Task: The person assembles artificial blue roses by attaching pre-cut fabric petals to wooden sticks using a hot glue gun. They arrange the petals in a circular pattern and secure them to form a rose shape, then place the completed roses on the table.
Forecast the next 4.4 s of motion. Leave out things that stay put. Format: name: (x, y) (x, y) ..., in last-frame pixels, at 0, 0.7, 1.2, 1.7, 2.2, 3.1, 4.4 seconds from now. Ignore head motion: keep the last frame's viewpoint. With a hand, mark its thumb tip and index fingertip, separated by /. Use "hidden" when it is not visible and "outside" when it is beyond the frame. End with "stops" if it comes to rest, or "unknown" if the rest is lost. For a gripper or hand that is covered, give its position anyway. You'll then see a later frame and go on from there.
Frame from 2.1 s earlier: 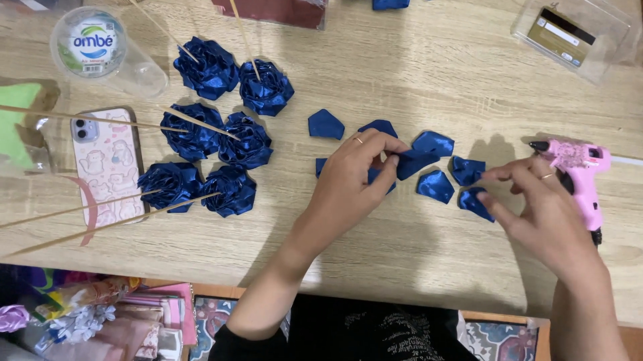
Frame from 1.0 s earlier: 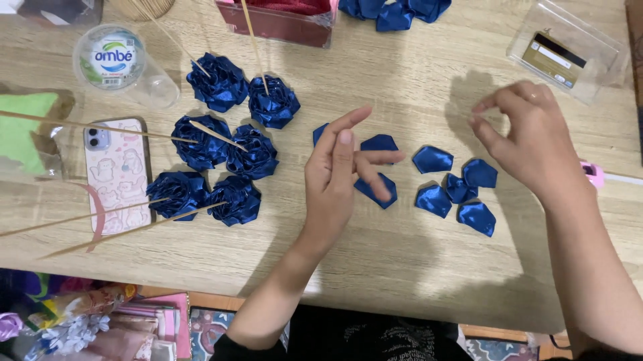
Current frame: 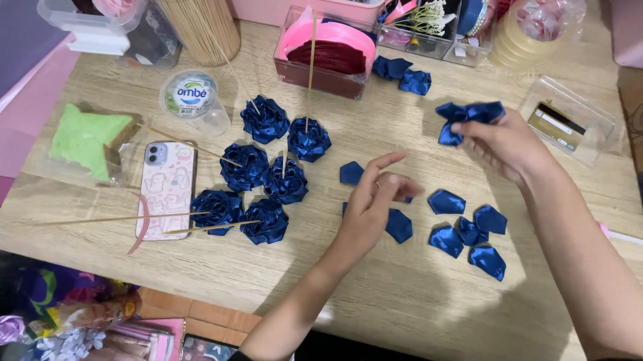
blue satin petal: hidden hidden hidden (416, 79) (435, 148) (413, 203) hidden
blue satin petal: (452, 132) (427, 194) (420, 243) (415, 258) (415, 258) (415, 258) (415, 247)
blue satin petal: (482, 111) (476, 183) (432, 225) (426, 225) (426, 225) (426, 225) (427, 220)
left hand: (394, 176)/(407, 155) (421, 192)/(423, 189) (425, 234)/(423, 216) (406, 189)/(411, 180) (420, 193)/(426, 164) (426, 205)/(431, 196) (394, 197)/(396, 194)
right hand: (455, 134)/(454, 118) (458, 198)/(441, 197) (456, 190)/(432, 173) (414, 89)/(416, 72) (429, 154)/(439, 115) (625, 260)/(633, 251) (412, 248)/(415, 210)

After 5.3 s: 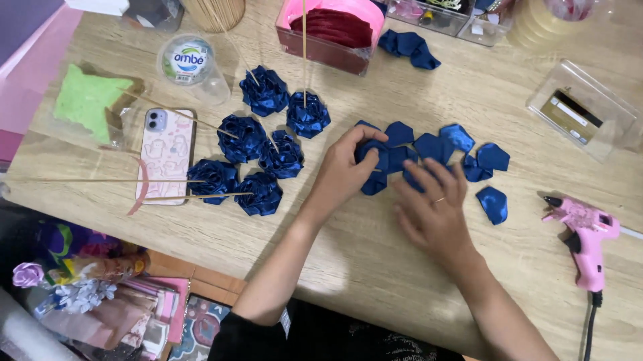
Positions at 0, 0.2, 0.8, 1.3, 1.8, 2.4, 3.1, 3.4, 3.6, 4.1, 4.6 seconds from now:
blue satin petal: (374, 183) (382, 173) (374, 172) (368, 170) (375, 165) (373, 164) (373, 160) (359, 155) stops
blue satin petal: (370, 153) (363, 165) (355, 194) stops
blue satin petal: (401, 157) (401, 157) (401, 157) (401, 157) (401, 157) (400, 157) (398, 167) (404, 164) (408, 166) stops
blue satin petal: (414, 180) (421, 175) hidden hidden (412, 174) (414, 182) (416, 192) (424, 201) (425, 208) (400, 201) (400, 201)
blue satin petal: (430, 147) (430, 147) (430, 147) (430, 147) (430, 147) (430, 147) (430, 147) (430, 147) (430, 147) (430, 147) (463, 147)
left hand: (377, 156)/(388, 142) (371, 170)/(374, 170) (359, 171)/(364, 170) (349, 153)/(364, 136) (367, 147)/(378, 137) (368, 163)/(374, 157) (364, 167)/(367, 160) (387, 183)/(394, 171) (389, 184)/(398, 172) (397, 173)/(407, 156) (404, 180)/(412, 157)
right hand: (393, 207)/(392, 182) (380, 210)/(376, 191) (393, 191)/(383, 168) (382, 168)/(374, 166) (424, 170)/(412, 163) (386, 177)/(380, 158) (417, 169)/(416, 155) (420, 212)/(422, 190) (423, 221)/(419, 193) (430, 185)/(424, 171) (451, 145)/(455, 135)

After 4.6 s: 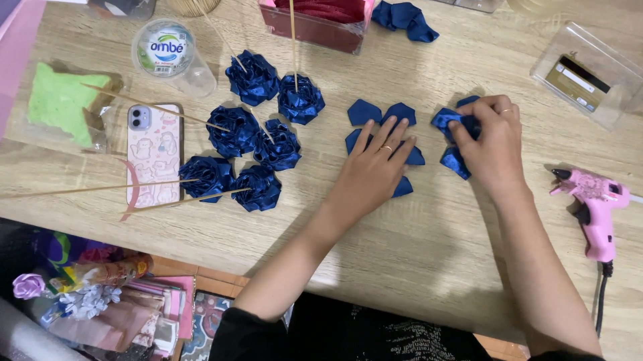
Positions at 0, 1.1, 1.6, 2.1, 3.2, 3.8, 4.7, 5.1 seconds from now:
blue satin petal: (454, 161) (454, 161) (463, 182) (460, 184) (447, 194) (431, 190) stops
blue satin petal: (500, 181) (500, 181) (500, 181) (500, 181) (476, 181) (477, 190) stops
blue satin petal: (447, 121) (448, 122) (450, 159) (452, 156) (438, 154) stops
blue satin petal: (483, 147) (483, 147) (483, 147) (483, 147) (496, 149) (483, 161) (477, 159) (477, 159)
blue satin petal: (496, 132) (496, 132) (496, 132) (496, 132) (496, 132) (496, 132) (518, 139) (510, 150)
blue satin petal: (466, 124) (428, 123) stops
blue satin petal: (467, 102) (473, 111) (474, 120) stops
left hand: (406, 164)/(414, 139) (438, 167)/(433, 134) (429, 163)/(435, 135) (427, 189)/(447, 165) (443, 212)/(450, 195) (429, 176)/(440, 167) (389, 137)/(404, 119) (358, 148)/(364, 149)
right hand: (454, 123)/(457, 112) (462, 137)/(455, 134) (472, 173)/(463, 165) (463, 218)/(450, 199) (484, 176)/(473, 157) (491, 166)/(486, 146) (521, 183)/(502, 149) (587, 215)/(592, 192)

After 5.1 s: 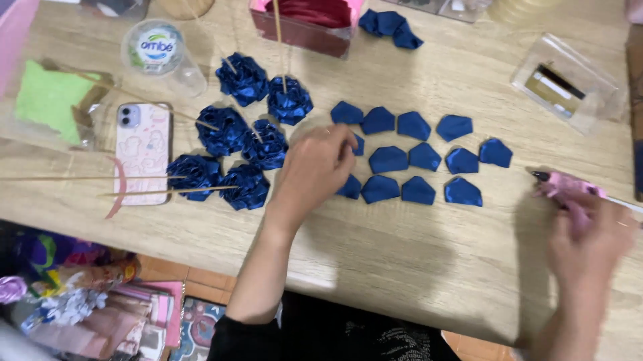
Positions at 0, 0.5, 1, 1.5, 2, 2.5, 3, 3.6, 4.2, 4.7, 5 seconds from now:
pink hot glue gun: (575, 194) (583, 190) (488, 214) (468, 212) (466, 209) (489, 205) (568, 208) (544, 206) stops
blue satin petal: (350, 188) (351, 184) (385, 171) (381, 172) (373, 173) (369, 174) (362, 159) (362, 156) (356, 159) (371, 164) (375, 165)
blue satin petal: (380, 190) (380, 190) (380, 190) (380, 190) (380, 190) (380, 190) (380, 190) (380, 190) (396, 202) (409, 180) (419, 175)
left hand: (345, 149)/(351, 149) (354, 187)/(345, 181) (395, 181)/(402, 152) (397, 180)/(400, 181) (396, 180)/(393, 186) (392, 178)/(397, 183) (384, 166)/(383, 170) (379, 162)/(375, 156) (379, 163)/(378, 149) (392, 173)/(389, 179) (404, 181)/(394, 181)
right hand: (567, 216)/(571, 194) (574, 221)/(582, 221) (465, 237)/(460, 224) (455, 238)/(442, 219) (450, 235)/(442, 221) (476, 234)/(467, 207) (567, 229)/(560, 233) (396, 199)/(396, 191) (398, 208)/(399, 200) (410, 189)/(417, 182) (414, 182)/(423, 175)

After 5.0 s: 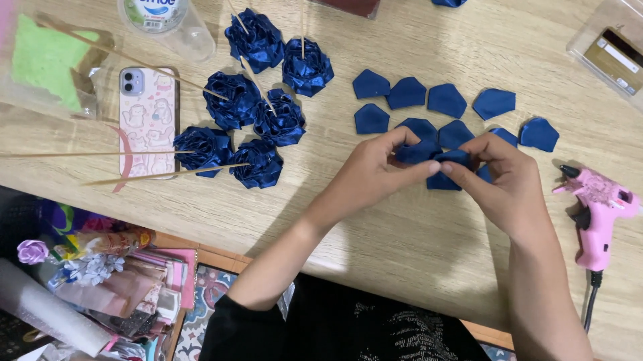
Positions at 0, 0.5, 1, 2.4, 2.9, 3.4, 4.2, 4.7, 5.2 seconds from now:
pink hot glue gun: (601, 199) (601, 199) (601, 199) (517, 226) (511, 219) (527, 207) (580, 197) stops
blue satin petal: (416, 152) (420, 154) (433, 153) (406, 123) (405, 122) (402, 120) (401, 118) (404, 119) (412, 123)
blue satin petal: (452, 158) (454, 163) (456, 175) (438, 151) (435, 149) (434, 147) (435, 144) (440, 147) (443, 149)
blue satin petal: (442, 182) (442, 182) (442, 182) (442, 182) (442, 182) (442, 182) (442, 182) (442, 189) (462, 189)
left hand: (438, 167)/(424, 165) (438, 167)/(443, 142) (463, 203)/(456, 179) (441, 167)/(442, 171) (440, 167)/(442, 169) (438, 166)/(443, 166) (437, 163)/(440, 166) (443, 162)/(435, 174) (443, 166)/(432, 177)
right hand: (444, 166)/(455, 159) (445, 167)/(445, 144) (459, 165)/(466, 164) (484, 238)/(492, 203) (482, 233)/(480, 222) (498, 236)/(507, 199) (579, 208)/(599, 212) (441, 190)/(443, 181) (463, 187)/(471, 183)

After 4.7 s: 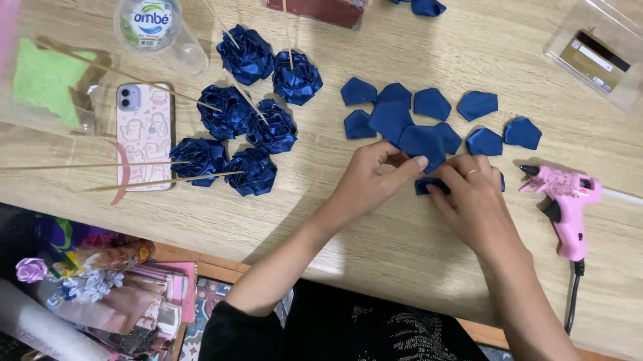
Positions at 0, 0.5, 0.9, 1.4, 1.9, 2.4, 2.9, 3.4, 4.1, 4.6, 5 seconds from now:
pink hot glue gun: (568, 191) (568, 191) (568, 191) (568, 191) (563, 193) (525, 223) (497, 217) (503, 205) (567, 189) stops
blue satin petal: (390, 120) (398, 123) (401, 124) (399, 120) (373, 107) (368, 108) (368, 109) (361, 112) (383, 102) stops
blue satin petal: (423, 144) (427, 147) (431, 146) (421, 146) (397, 118) (394, 122) (394, 125) (391, 125) (401, 118) (403, 119) (408, 123)
blue satin petal: (431, 187) (447, 184) (450, 176) (436, 172) (431, 143) (429, 149) (427, 151) (424, 150) (427, 148) (423, 149) (425, 153)
blue satin petal: (500, 182) (500, 182) (500, 182) (500, 182) (500, 182) (500, 182) (500, 182) (500, 182) (500, 182) (485, 170) (449, 188)
left hand: (428, 159)/(422, 172) (429, 164)/(421, 175) (442, 182)/(433, 177) (425, 175)/(414, 177) (407, 142)/(409, 124) (412, 144)/(410, 131) (412, 146)/(402, 144) (413, 145)/(424, 144) (415, 148)/(416, 123) (416, 148)/(415, 124) (419, 152)/(419, 128)
right hand: (431, 188)/(433, 179) (451, 183)/(458, 179) (447, 177)/(454, 172) (549, 193)/(552, 192) (557, 214)/(578, 213) (490, 237)/(501, 207) (477, 231)/(474, 211) (479, 231)/(493, 208) (576, 209)/(590, 207) (479, 186)/(462, 161) (466, 192)/(464, 184)

